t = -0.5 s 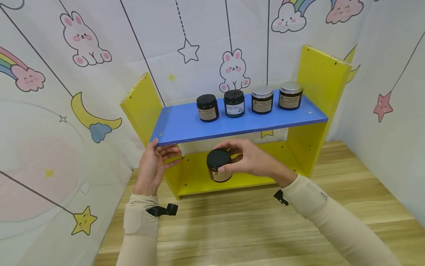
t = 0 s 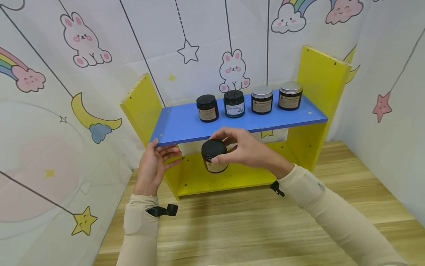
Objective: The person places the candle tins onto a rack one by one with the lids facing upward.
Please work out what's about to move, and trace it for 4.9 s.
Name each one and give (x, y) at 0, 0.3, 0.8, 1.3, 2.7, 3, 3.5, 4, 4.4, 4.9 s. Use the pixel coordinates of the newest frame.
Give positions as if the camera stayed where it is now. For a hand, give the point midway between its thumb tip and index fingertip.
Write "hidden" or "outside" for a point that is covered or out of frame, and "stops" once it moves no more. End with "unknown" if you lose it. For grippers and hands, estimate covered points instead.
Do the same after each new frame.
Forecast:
amber candle jar with black lid: (215, 156) (210, 149) (203, 142) (196, 138) (185, 131) (184, 129) (183, 125) (182, 121) (181, 119) (180, 117)
right hand: (209, 150) (204, 144) (197, 136) (188, 132) (175, 125) (173, 124) (172, 122) (170, 117) (170, 114) (169, 111)

